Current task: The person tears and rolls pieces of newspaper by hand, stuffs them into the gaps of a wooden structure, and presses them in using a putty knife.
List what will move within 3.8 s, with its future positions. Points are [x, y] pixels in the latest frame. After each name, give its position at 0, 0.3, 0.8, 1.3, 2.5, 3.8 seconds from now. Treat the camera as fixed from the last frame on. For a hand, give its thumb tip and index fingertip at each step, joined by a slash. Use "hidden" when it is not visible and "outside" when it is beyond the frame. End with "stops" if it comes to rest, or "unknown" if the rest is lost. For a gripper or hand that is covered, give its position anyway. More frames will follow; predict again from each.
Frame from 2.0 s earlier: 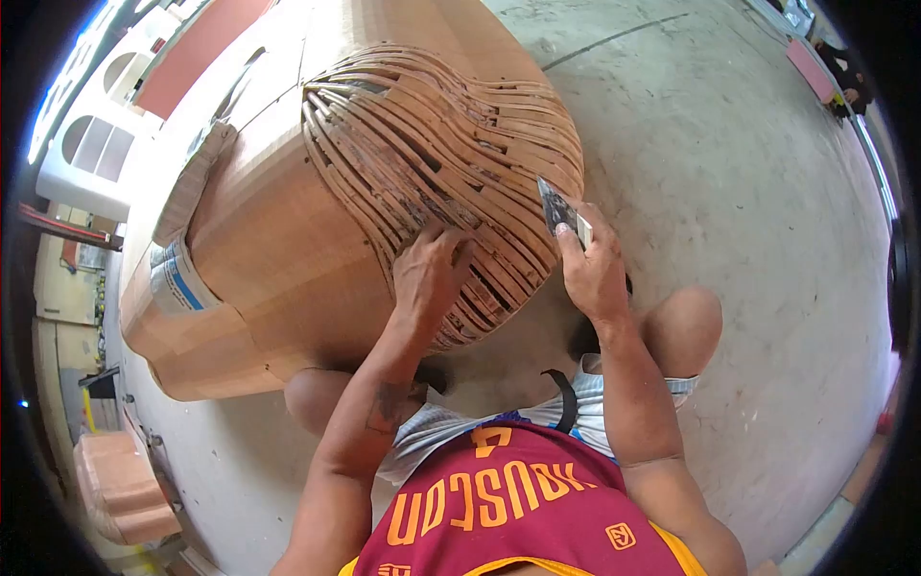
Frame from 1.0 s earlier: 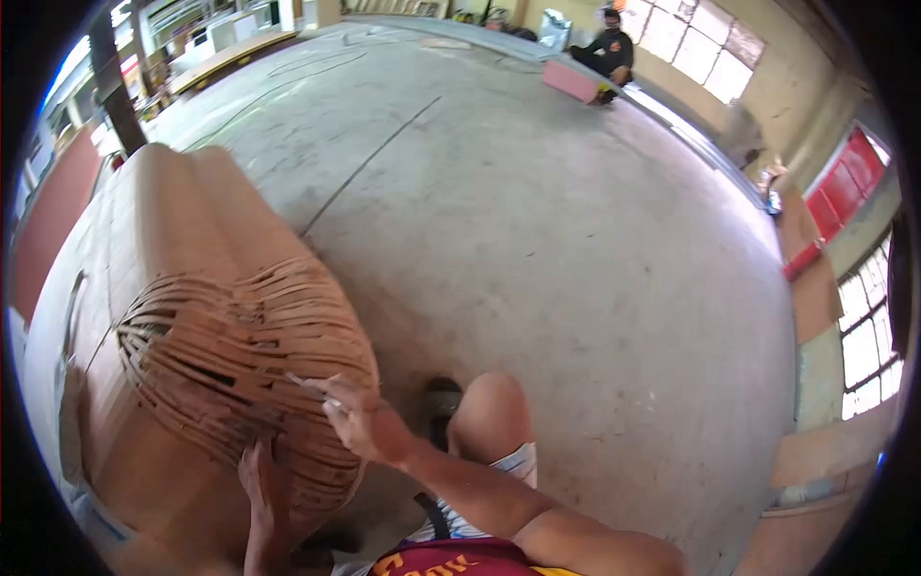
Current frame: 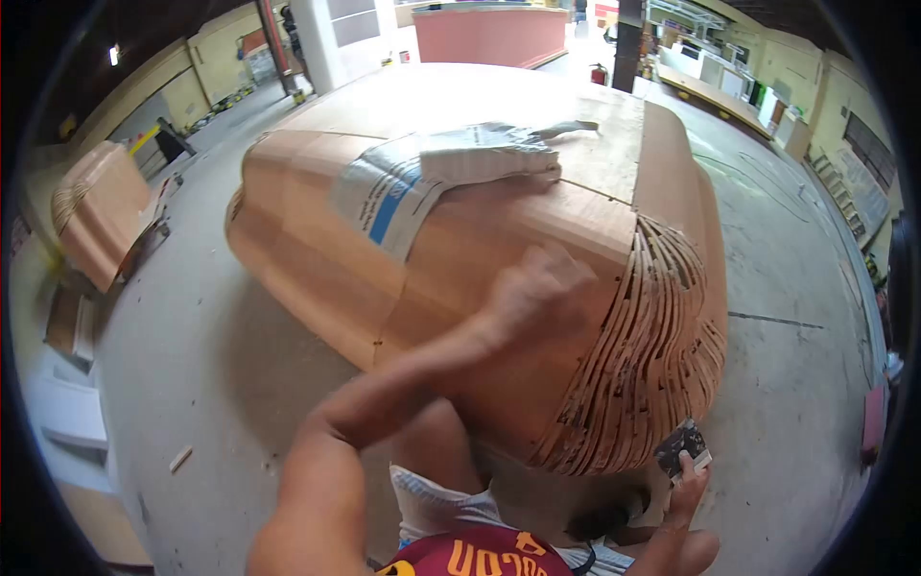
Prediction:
metal putty knife: [682, 449] [663, 354] [595, 223] stops
piece of newspaper: [486, 156] [506, 150] [539, 178] [586, 415] [619, 443] [679, 448]
left hand: [569, 303]/[578, 268] [476, 176]/[460, 123] [487, 207]/[482, 191] [564, 475]/[582, 466] [579, 477]/[601, 443] [643, 442]/[648, 430]
right hand: [685, 452]/[687, 439] [677, 361]/[678, 327] [637, 337]/[688, 286] [633, 465]/[620, 405] [673, 478]/[679, 451] [725, 488]/[735, 468]

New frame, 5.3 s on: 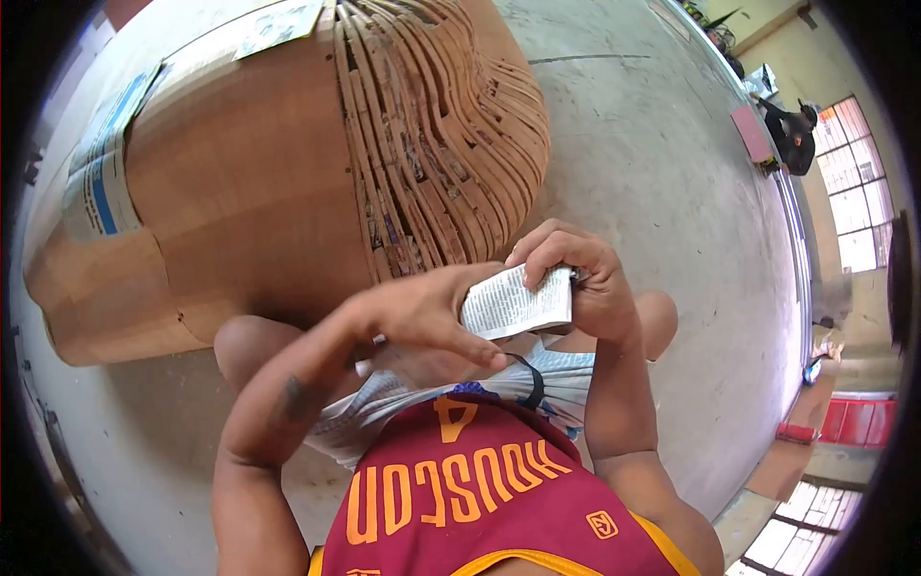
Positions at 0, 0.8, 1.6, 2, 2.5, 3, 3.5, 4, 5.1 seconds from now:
piece of newspaper: [507, 305] [532, 269] [561, 328] [579, 329] [523, 258] [485, 317] [464, 337] [479, 385] [490, 343]
left hand: [512, 366]/[522, 300] [499, 321]/[496, 300] [557, 343]/[531, 348] [561, 328]/[537, 376] [499, 275]/[490, 304] [479, 340]/[467, 310] [465, 358]/[453, 349] [478, 391]/[468, 378] [486, 366]/[479, 380]
right hand: [527, 290]/[526, 285] [564, 233]/[557, 223] [633, 262]/[611, 292] [668, 286]/[644, 305] [607, 247]/[611, 226] [494, 342]/[500, 321] [491, 372]/[492, 321] [495, 399]/[496, 378] [510, 337]/[513, 326]

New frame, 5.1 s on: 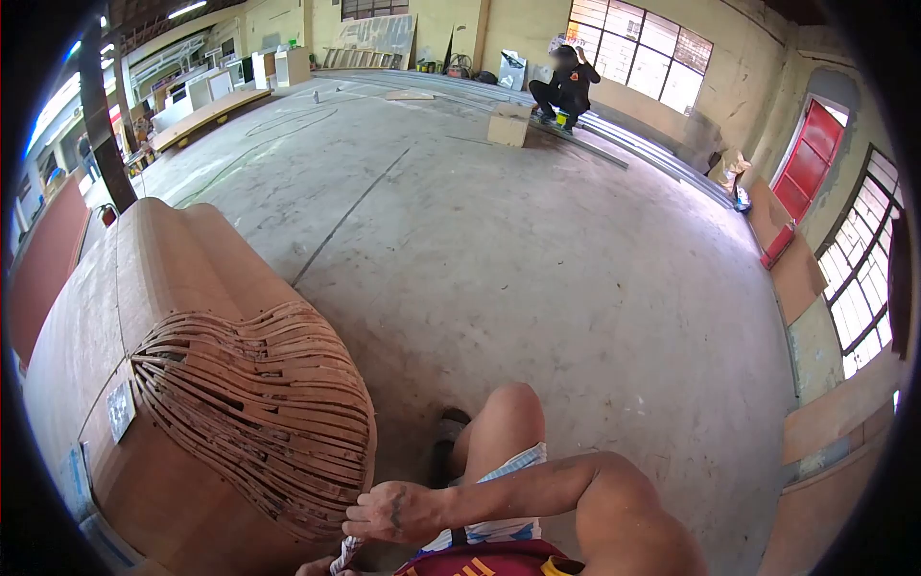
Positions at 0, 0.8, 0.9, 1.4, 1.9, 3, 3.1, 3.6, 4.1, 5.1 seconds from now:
piece of newspaper: [348, 549] [365, 546] [361, 542] [361, 552] [379, 559] [363, 575] [359, 575] [320, 496] [332, 476] [325, 474]
left hand: [348, 567]/[359, 573] [343, 566]/[329, 554] [344, 566]/[333, 553] [309, 575]/[305, 565] [339, 562]/[330, 544] outside outside [298, 506]/[283, 498] [322, 481]/[317, 467] [314, 476]/[306, 464]
right hand: [365, 535]/[361, 527] [382, 553]/[383, 538] [379, 546]/[385, 533] [375, 569]/[385, 549] outside/[393, 571] outside outside [366, 505]/[360, 493] [364, 483]/[361, 471] [369, 489]/[368, 482]

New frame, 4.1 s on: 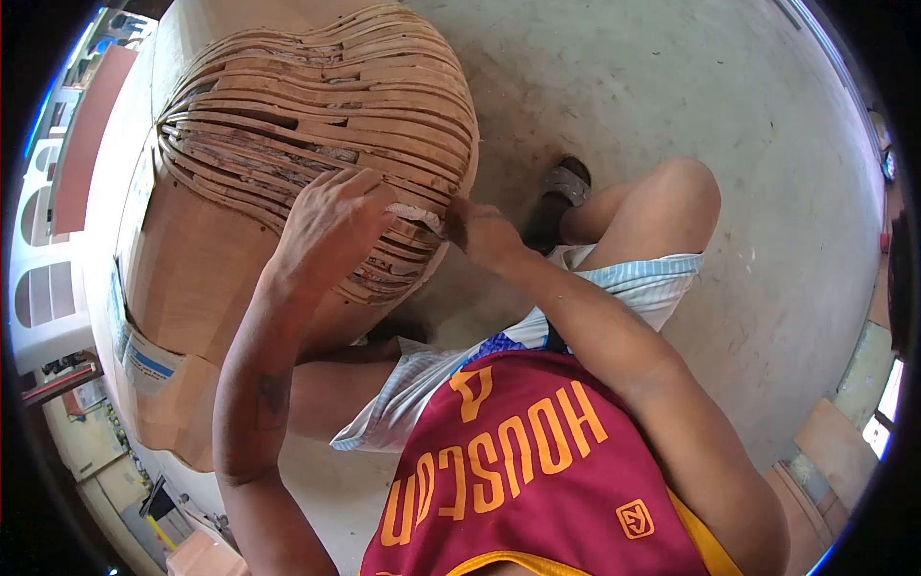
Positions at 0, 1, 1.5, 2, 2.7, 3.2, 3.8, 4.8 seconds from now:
piece of newspaper: [407, 215] [399, 211] [397, 210] [395, 212] [382, 225] [381, 209] [380, 207] [422, 222]
left hand: [389, 221]/[385, 198] [379, 213]/[372, 194] [374, 214]/[369, 192] [360, 215]/[359, 197] [354, 230]/[353, 214] [354, 208]/[359, 192] [350, 193]/[350, 180] [415, 228]/[417, 213]
right hand: [449, 228]/[449, 211] [455, 236]/[454, 226] [445, 244]/[448, 232] [449, 233]/[452, 224] [438, 241]/[428, 219] [429, 233]/[431, 216] [432, 237]/[430, 218] [440, 234]/[437, 216]

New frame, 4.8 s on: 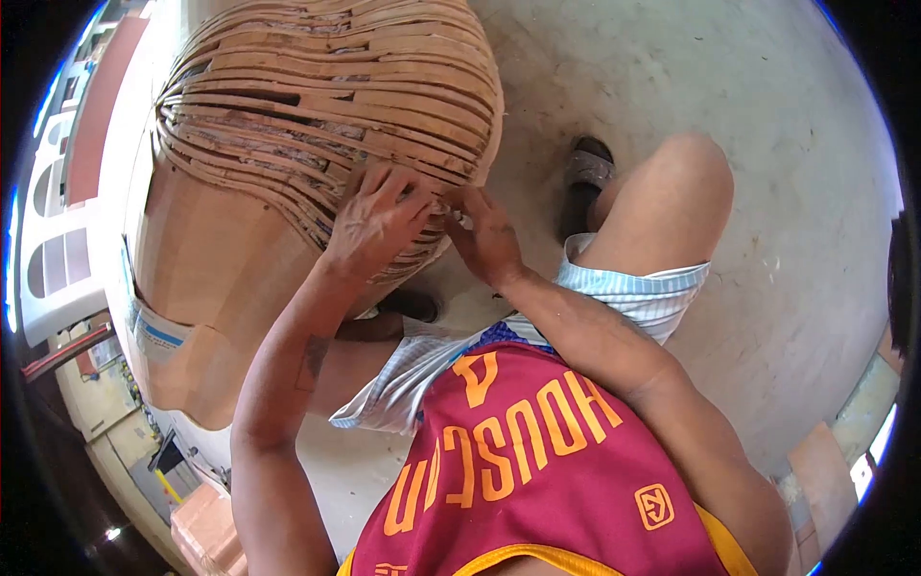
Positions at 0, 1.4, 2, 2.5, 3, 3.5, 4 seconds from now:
piece of newspaper: [432, 206] [438, 209] [423, 190] [438, 191] [419, 201] [397, 214] [382, 198]
left hand: [424, 213]/[425, 198] [434, 216]/[430, 193] [434, 216]/[431, 190] [437, 216]/[434, 189] [437, 213]/[432, 193] [393, 226]/[390, 197] [393, 219]/[384, 188]
right hand: [451, 219]/[449, 199] [459, 222]/[460, 210] [463, 207]/[461, 200] [466, 210]/[469, 207] [472, 205]/[469, 187] [257, 149]/[272, 126] [152, 187]/[153, 116]

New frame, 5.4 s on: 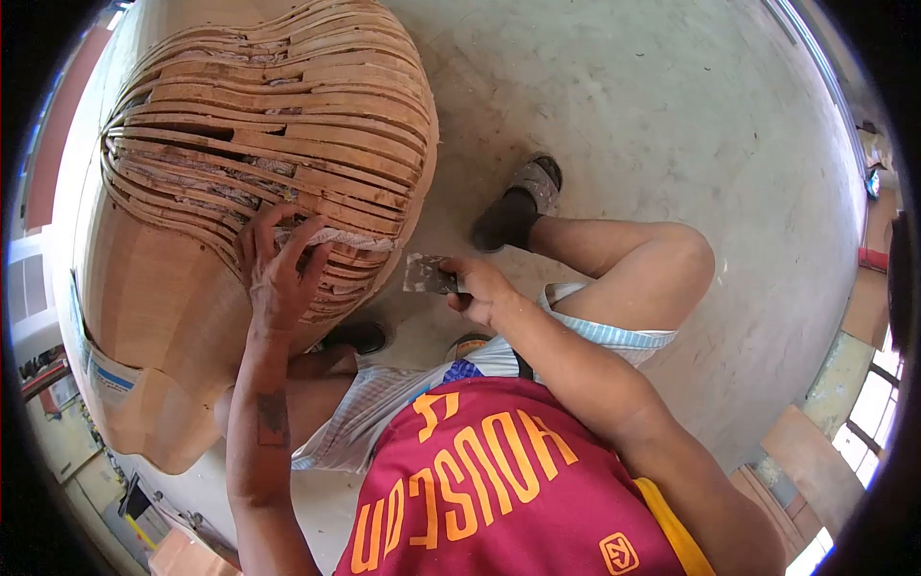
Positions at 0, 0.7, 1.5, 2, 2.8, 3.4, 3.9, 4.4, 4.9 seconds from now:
right hand: [443, 262]/[435, 265] [441, 263]/[434, 269] [435, 255]/[427, 262] [432, 253]/[425, 259] [429, 251]/[429, 247] [432, 254]/[427, 255] [429, 256]/[424, 253] [425, 255]/[419, 253] [433, 274]/[431, 274]

